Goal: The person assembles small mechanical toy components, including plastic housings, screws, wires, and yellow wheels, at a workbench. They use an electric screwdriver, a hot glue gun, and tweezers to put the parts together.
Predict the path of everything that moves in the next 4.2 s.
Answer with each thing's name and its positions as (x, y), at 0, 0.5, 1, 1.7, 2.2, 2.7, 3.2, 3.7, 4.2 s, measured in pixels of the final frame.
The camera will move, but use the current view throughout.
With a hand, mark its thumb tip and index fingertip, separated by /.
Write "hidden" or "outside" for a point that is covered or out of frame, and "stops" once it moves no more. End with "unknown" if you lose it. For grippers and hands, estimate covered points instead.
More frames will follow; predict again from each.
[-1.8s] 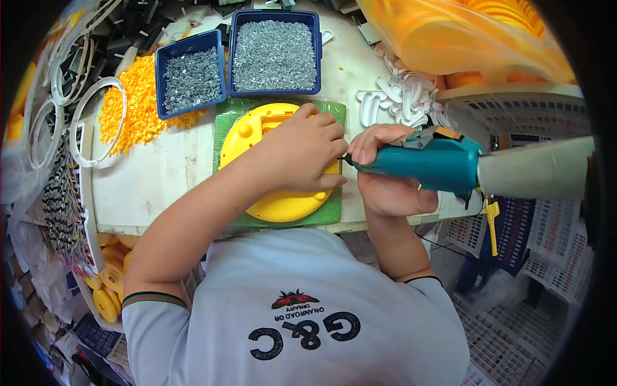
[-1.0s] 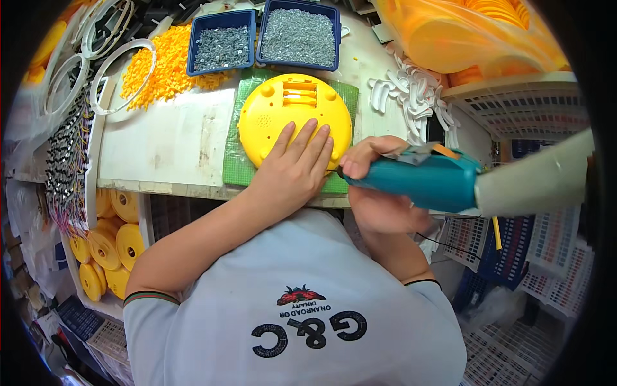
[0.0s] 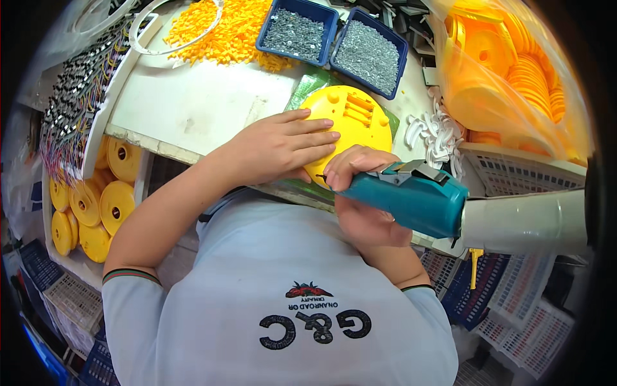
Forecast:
assembled round yellow toy: (347, 127) (345, 133) (381, 112) (340, 131) (335, 147) (319, 150) (341, 168) (94, 254) (92, 263)
teal electric screwdriver: (410, 199) (446, 162) (469, 116) (487, 67) stops
left hand: (303, 175)/(331, 146) (311, 177)/(332, 150) (382, 128)/(377, 101) (330, 148)/(329, 96) (335, 93)/(352, 73) (287, 188)/(314, 180) (295, 194)/(321, 203) (101, 273)/(105, 270) (46, 149)/(32, 152)
right hand: (404, 217)/(345, 156) (464, 187)/(400, 109) (416, 131)/(429, 109) (376, 154)/(390, 112) (394, 112)/(388, 92) (351, 198)/(346, 186) (360, 208)/(392, 195) (332, 164)/(333, 136) (332, 151)/(327, 141)

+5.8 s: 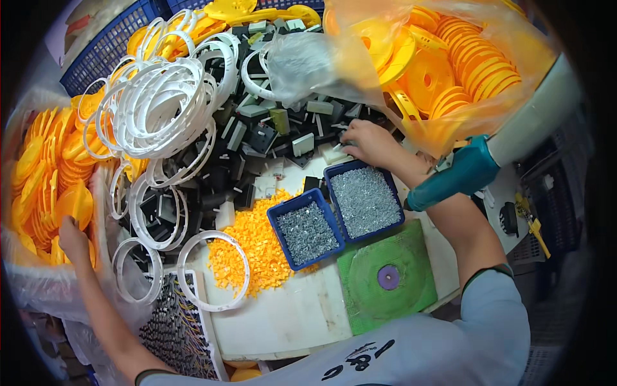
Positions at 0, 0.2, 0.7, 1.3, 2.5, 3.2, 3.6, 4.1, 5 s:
open yellow housing shell: (74, 207) (77, 206) (379, 292) (388, 285) (394, 283) stops
white gearbox block: hidden hidden (349, 140) (393, 281) stops
left hand: (75, 226)/(73, 224) (81, 244)/(77, 241) (365, 340)/(369, 332) (369, 325)/(371, 313) (380, 256)/(378, 240) (359, 221)/(355, 218) (372, 279)/(370, 276) (353, 204)/(349, 199) (375, 279)/(370, 276)
right hand: (347, 151)/(346, 144) (339, 148)/(338, 143) (355, 123)/(353, 123) (405, 274)/(407, 272) (374, 199)/(374, 194) (394, 262)/(393, 258) (387, 206)/(386, 197) (379, 196)/(379, 187) (407, 281)/(406, 276)

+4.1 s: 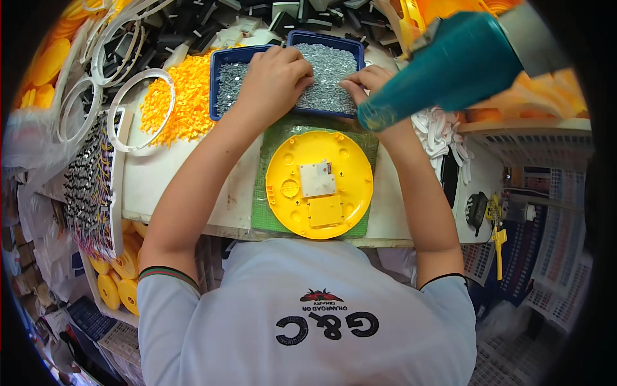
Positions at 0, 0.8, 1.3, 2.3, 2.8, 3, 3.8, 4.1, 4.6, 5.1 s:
teal electric screwdriver: (443, 72) (443, 72) (448, 97) (402, 202) (409, 144) (388, 136) (343, 152) (360, 185) (331, 226) (444, 98)
left hand: (310, 80)/(307, 73) (300, 171)/(295, 162) (307, 199)/(304, 192) (335, 200)/(339, 152) (305, 230)/(315, 187) (305, 227)/(314, 186) (305, 220)/(309, 198) (302, 219)/(306, 191) (311, 217)/(313, 190) (100, 127)/(99, 119)
right hand: (344, 86)/(348, 78) (338, 194)/(339, 186) (489, 164)/(373, 78) (426, 210)/(354, 172) (447, 160)/(367, 117) (438, 155)/(354, 121) (387, 162)/(309, 138) (419, 186)/(330, 149) (404, 217)/(340, 180) (468, 129)/(438, 69)

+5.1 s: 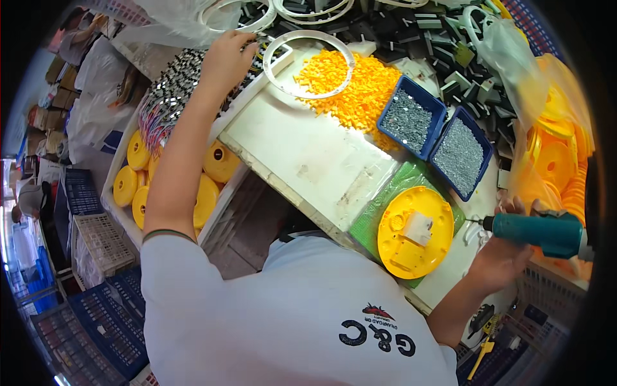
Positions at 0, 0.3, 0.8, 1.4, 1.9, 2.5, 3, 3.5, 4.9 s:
teal electric screwdriver: (537, 232) (542, 202) (542, 202) (542, 202) (542, 202) (542, 202) (501, 233) (494, 248) (475, 231)
small speaker with wires and circuit board: hidden (259, 42) (257, 43) (422, 225) (402, 219) (418, 219) stops
left hand: (256, 43)/(258, 37) (258, 44)/(257, 39) (255, 28)/(253, 23) (411, 178)/(423, 170) (402, 180)/(409, 165) (406, 122)/(404, 116) (397, 227)/(400, 218) (398, 228)/(400, 221) (374, 253)/(378, 233)
right hand: (530, 254)/(532, 206) (509, 242)/(522, 222) (466, 256)/(477, 239) (409, 226)/(400, 218) (393, 231)/(398, 221) (517, 248)/(537, 211) (517, 261)/(476, 188) (509, 275)/(474, 206) (489, 251)/(449, 198)

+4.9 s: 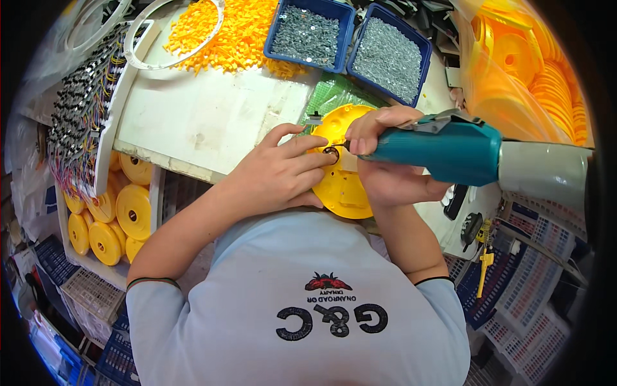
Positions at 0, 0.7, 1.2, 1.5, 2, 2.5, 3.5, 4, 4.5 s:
teal electric screwdriver: (436, 147) (484, 162) (470, 156) (466, 165) (472, 173) (489, 186) (442, 158) (432, 145) (452, 78)
left hand: (318, 200)/(314, 177) (308, 43)/(310, 34) (332, 142)/(336, 134) (340, 158)/(342, 151) (342, 161)/(342, 154) (345, 158)/(345, 154) (322, 183)/(345, 138) (322, 175)/(337, 133) (277, 133)/(286, 130)
right hand: (463, 168)/(385, 109) (517, 203)/(464, 110) (501, 194)/(432, 100) (497, 204)/(431, 109) (504, 208)/(455, 115) (518, 225)/(479, 127) (471, 191)/(408, 118) (456, 174)/(397, 110) (458, 202)/(461, 185)

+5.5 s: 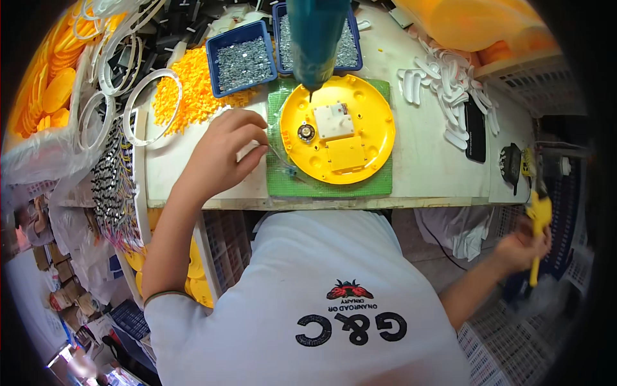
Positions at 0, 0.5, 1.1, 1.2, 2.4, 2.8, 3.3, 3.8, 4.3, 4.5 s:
yellow soldering gun: (538, 217) (388, 184) (382, 187) (382, 187) (410, 181) (418, 180) (429, 181) (419, 203) (412, 205) (411, 206)
left hand: (264, 149)/(264, 144) (296, 148)/(296, 145) (318, 153)/(316, 152) (318, 153)/(316, 151) (318, 154)/(316, 152) (269, 121)/(265, 114) (249, 130)/(250, 123) (233, 136)/(226, 133) (346, 171)/(347, 165) (348, 169)/(350, 163)
right hand: (538, 236)/(542, 225) (394, 194)/(401, 168) (388, 205)/(397, 180) (387, 205)/(396, 179) (418, 203)/(429, 173) (425, 201)/(437, 171) (438, 201)/(449, 172) (425, 220)/(436, 195) (413, 221)/(425, 204) (409, 224)/(423, 209)

